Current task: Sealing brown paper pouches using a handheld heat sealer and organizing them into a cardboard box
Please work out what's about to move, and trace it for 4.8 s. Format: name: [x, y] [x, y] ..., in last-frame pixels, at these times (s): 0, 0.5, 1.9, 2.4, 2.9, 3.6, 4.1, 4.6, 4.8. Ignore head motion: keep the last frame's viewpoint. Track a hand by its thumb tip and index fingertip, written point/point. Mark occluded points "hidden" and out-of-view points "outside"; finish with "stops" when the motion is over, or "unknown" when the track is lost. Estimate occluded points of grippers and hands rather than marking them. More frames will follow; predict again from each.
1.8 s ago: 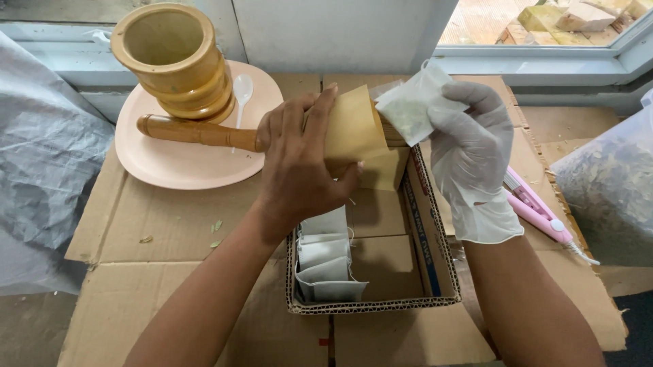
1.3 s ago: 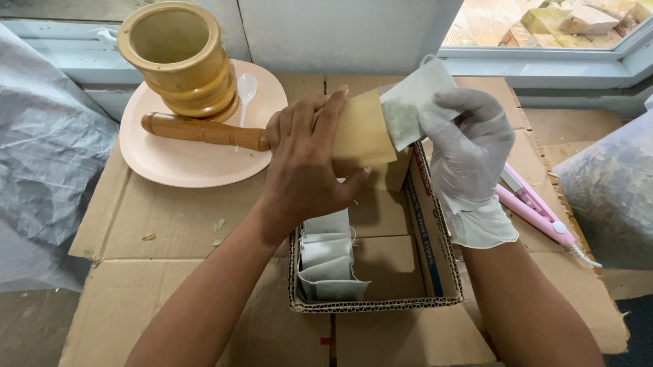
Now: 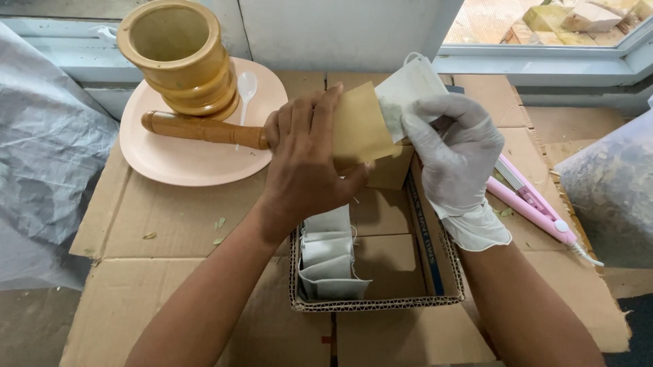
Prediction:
white tea bag: [408, 99] [400, 85] [400, 97] [396, 110] [397, 116] [398, 127] [393, 134] [392, 136] hidden
left hand: [369, 165]/[337, 93] [374, 155]/[330, 87] [381, 160]/[330, 88] [372, 154]/[334, 88] [366, 151]/[339, 88] [366, 151]/[347, 93] [367, 147]/[350, 96] [365, 166]/[355, 97] [373, 161]/[354, 98]
right hand: [408, 114]/[422, 108] [395, 133]/[442, 77] [380, 147]/[401, 122] [387, 140]/[404, 118] [402, 135]/[426, 99] [395, 139]/[427, 78] [369, 149]/[414, 87] [360, 158]/[406, 88] [356, 168]/[395, 92]

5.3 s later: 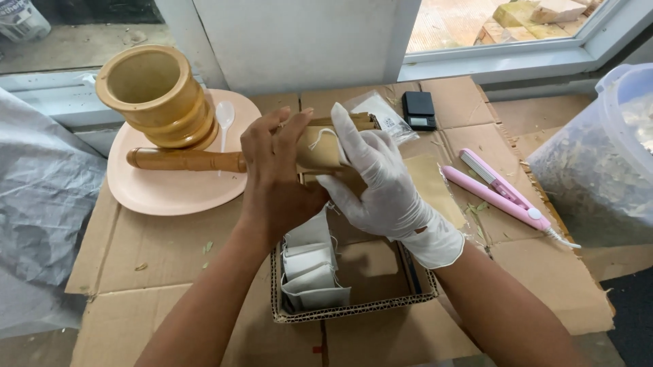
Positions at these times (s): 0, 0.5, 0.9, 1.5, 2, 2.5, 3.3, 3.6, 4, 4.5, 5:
brown paper pouch: [317, 150] [317, 149] [317, 147] [315, 147] [316, 148] [316, 149] [312, 143] [310, 138] [333, 125] [338, 144] [338, 152]
left hand: [313, 174]/[306, 116] [322, 165]/[304, 115] [328, 165]/[305, 115] [334, 165]/[304, 115] [337, 167]/[302, 114] [335, 167]/[302, 116] [339, 162]/[293, 110] [336, 164]/[279, 108] [327, 162]/[297, 120] [317, 158]/[316, 144] [325, 163]/[308, 129]
right hand: [322, 171]/[341, 113] [326, 163]/[354, 110] [324, 165]/[368, 106] [327, 160]/[364, 114] [336, 159]/[382, 115] [338, 154]/[351, 138] [335, 159]/[361, 129] [340, 152]/[348, 124] [383, 132]/[399, 108] [370, 129]/[380, 102] [365, 130]/[363, 110]

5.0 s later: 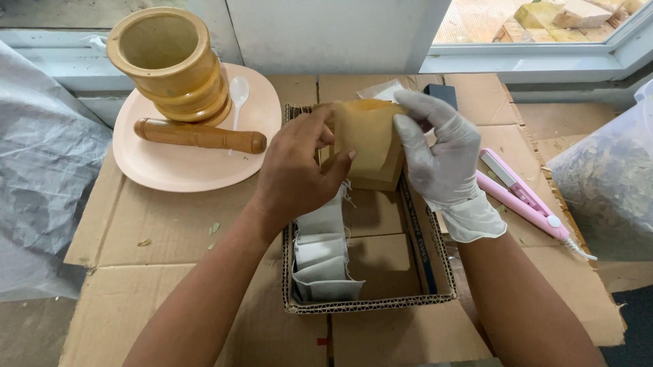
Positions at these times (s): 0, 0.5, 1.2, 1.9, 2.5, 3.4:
brown paper pouch: [365, 139] [356, 155] [363, 164] [358, 158] stops
left hand: [350, 149]/[335, 110] [346, 158]/[327, 124] [349, 150]/[345, 141] [342, 146]/[338, 116] [358, 171]/[352, 106] [363, 176]/[357, 114]
right hand: [396, 117]/[398, 95] [373, 142]/[371, 123] [365, 151]/[367, 130] [366, 142]/[372, 116] [360, 149]/[364, 115] [355, 154]/[360, 120]

